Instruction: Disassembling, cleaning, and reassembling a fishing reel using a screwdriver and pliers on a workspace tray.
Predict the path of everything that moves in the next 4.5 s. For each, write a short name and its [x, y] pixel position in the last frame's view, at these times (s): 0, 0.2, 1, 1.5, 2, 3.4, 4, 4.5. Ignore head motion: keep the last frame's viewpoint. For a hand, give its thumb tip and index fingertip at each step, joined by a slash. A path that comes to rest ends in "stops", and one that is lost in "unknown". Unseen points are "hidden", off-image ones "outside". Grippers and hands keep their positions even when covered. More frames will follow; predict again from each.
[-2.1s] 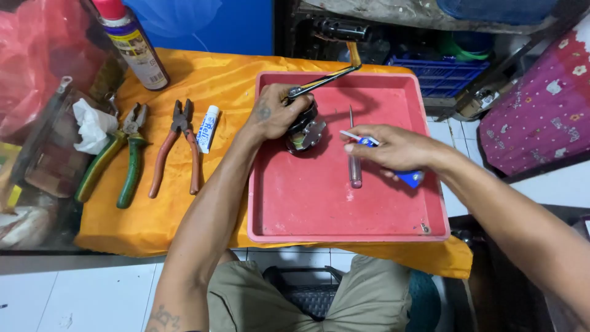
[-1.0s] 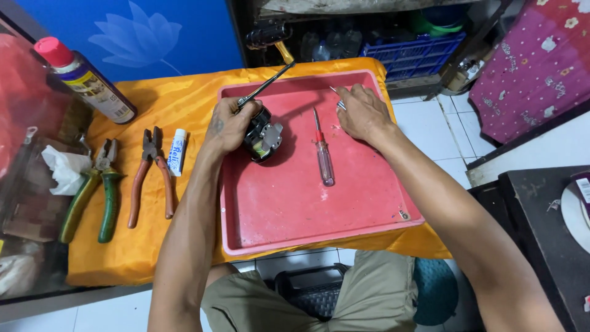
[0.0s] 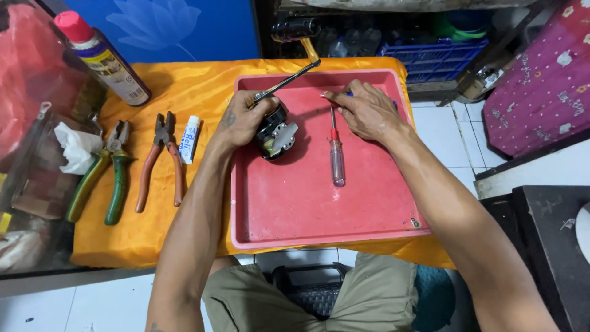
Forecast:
black and gold fishing reel: [274, 130] [274, 131] [274, 130] [277, 129] [273, 132] [265, 118] [266, 120] [281, 125]
blue folding hex key set: [369, 100] [357, 95] [355, 115] [356, 118] [355, 112] [377, 107] [377, 107] [364, 109]
left hand: [282, 102]/[275, 118] [282, 103]/[274, 119] [282, 102]/[273, 118] [284, 101]/[274, 117] [285, 102]/[279, 119] [243, 92]/[271, 92] [248, 92]/[275, 90] [282, 97]/[282, 108]
right hand: [341, 110]/[328, 96] [340, 107]/[329, 95] [333, 113]/[325, 110] [331, 117]/[323, 115] [337, 110]/[329, 99] [281, 158]/[262, 149] [284, 165]/[278, 130] [357, 112]/[349, 94]

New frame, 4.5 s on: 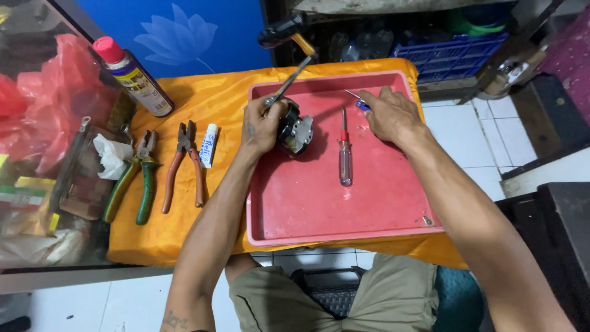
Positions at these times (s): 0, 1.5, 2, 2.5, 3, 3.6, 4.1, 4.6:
blue folding hex key set: [373, 110] [347, 143] [344, 139] [333, 140] [335, 142] [351, 150] stops
left hand: [291, 101]/[292, 112] [297, 107]/[293, 115] [297, 108]/[294, 116] [296, 108]/[293, 117] [296, 108]/[293, 116] [299, 111]/[298, 117] stops
right hand: [367, 113]/[359, 96] [337, 157]/[313, 140] [350, 149]/[321, 144] [349, 150]/[311, 143] [327, 161]/[314, 149] [343, 166]/[325, 150] [344, 165]/[326, 149] [350, 165]/[325, 149]

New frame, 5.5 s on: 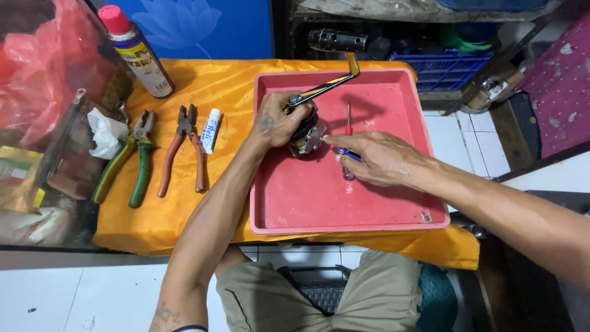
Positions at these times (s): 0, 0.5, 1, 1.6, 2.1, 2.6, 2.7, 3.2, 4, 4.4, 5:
black and gold fishing reel: [305, 132] [304, 131] [305, 132] [305, 132] [306, 130] [304, 131] [304, 132] [304, 132] [302, 132] [303, 132] [290, 116]
blue folding hex key set: [352, 154] [363, 148] [353, 150] [355, 149] [357, 145] [357, 137] [356, 133] [356, 133] [348, 137] [343, 150] [390, 125]
left hand: [313, 107]/[307, 113] [312, 107]/[309, 113] [312, 106]/[307, 113] [312, 105]/[311, 110] [312, 105]/[309, 110] [312, 108]/[310, 113] [312, 107]/[310, 113] [312, 109]/[308, 115] [313, 109]/[306, 114] [313, 108]/[307, 113] [288, 79]/[302, 88]
right hand: [343, 160]/[326, 143] [347, 151]/[329, 128] [337, 153]/[319, 131] [335, 154]/[318, 127] [341, 157]/[325, 131] [348, 149]/[320, 132] [348, 148]/[323, 133] [351, 150]/[323, 134] [336, 154]/[316, 131] [329, 156]/[316, 138] [376, 128]/[369, 101]

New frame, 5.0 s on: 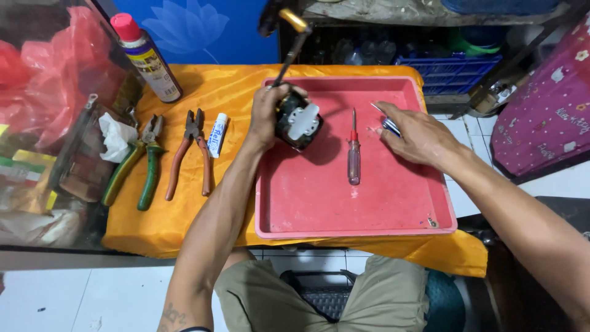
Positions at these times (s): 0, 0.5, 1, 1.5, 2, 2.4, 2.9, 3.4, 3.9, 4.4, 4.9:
black and gold fishing reel: [296, 120] [286, 111] [280, 104] [283, 105] [287, 106] [304, 107] [330, 88] [333, 91] [300, 105] [291, 85] [290, 87]
blue folding hex key set: [395, 129] [398, 114] [392, 126] [398, 118] [405, 130] stops
small white tissue wad: hidden hidden hidden hidden hidden hidden [297, 105] [292, 85] [304, 93] [316, 102] [328, 90]
left hand: [295, 83]/[308, 93] [269, 78]/[292, 80] [262, 75]/[284, 74] [265, 75]/[287, 76] [273, 71]/[295, 77] [290, 75]/[305, 84] [306, 80]/[320, 89] [305, 112]/[295, 57] [323, 140]/[301, 79] [274, 97]/[308, 67] [278, 100]/[301, 67]
right hand: [382, 132]/[375, 104] [376, 119]/[380, 91] [381, 94]/[375, 114] [391, 121]/[388, 98] [324, 150]/[338, 80] [297, 137]/[317, 78] [333, 95]/[336, 69] [339, 98]/[343, 65] [318, 142]/[325, 74] [308, 107]/[325, 77] [333, 94]/[323, 77]

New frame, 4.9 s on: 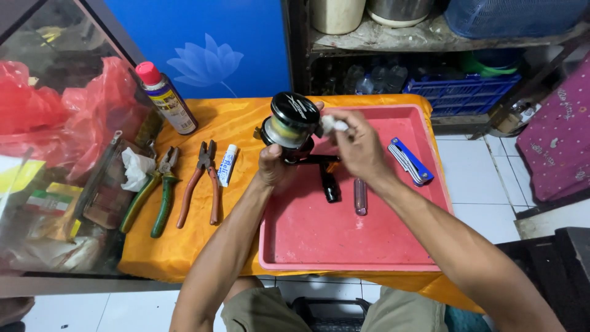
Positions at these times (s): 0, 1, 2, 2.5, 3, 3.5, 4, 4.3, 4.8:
black and gold fishing reel: [291, 126] [324, 150] [326, 134] [322, 134] [300, 123] [311, 134] [307, 137] [309, 134] [312, 136]
small white tissue wad: [331, 124] [342, 122] [361, 123] [353, 122] [332, 123] [333, 117] [326, 139] [323, 160] [347, 120]
left hand: [280, 139]/[302, 107] [332, 181]/[319, 124] [332, 172]/[296, 94] [317, 155]/[286, 94] [302, 139]/[266, 99] [327, 154]/[288, 107] [326, 155]/[296, 110] [319, 157]/[294, 109] [325, 154]/[294, 108]
right hand: [336, 128]/[326, 113] [324, 159]/[330, 110] [334, 151]/[353, 104] [323, 161]/[344, 106] [306, 160]/[322, 109] [343, 129]/[335, 121] [322, 144]/[319, 128] [314, 156]/[314, 155] [347, 121]/[342, 114]

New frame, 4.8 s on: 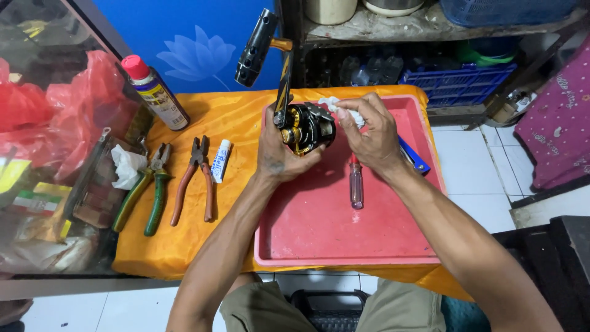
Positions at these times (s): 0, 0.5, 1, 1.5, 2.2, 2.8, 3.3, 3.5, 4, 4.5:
black and gold fishing reel: [306, 127] [302, 127] [305, 120] [291, 124] [309, 133] [318, 146] [314, 135] [309, 129] [327, 129] [322, 132]
small white tissue wad: [341, 110] [339, 125] [326, 173] [336, 150] [346, 143] [354, 168] [338, 163] [327, 167] [357, 159] [345, 158]
left hand: [319, 145]/[287, 98] [316, 146]/[291, 100] [316, 137]/[315, 102] [316, 140]/[265, 94] [294, 135]/[280, 86] [308, 148]/[318, 104] [320, 139]/[309, 106] [329, 137]/[305, 102] [330, 155]/[315, 88] [262, 102]/[302, 111]
right hand: [341, 112]/[337, 104] [342, 125]/[333, 125] [301, 148]/[322, 115] [313, 174]/[311, 115] [310, 154]/[315, 114] [327, 125]/[315, 153] [330, 107]/[308, 142] [326, 114]/[304, 147] [339, 102]/[314, 131] [328, 105]/[312, 125]

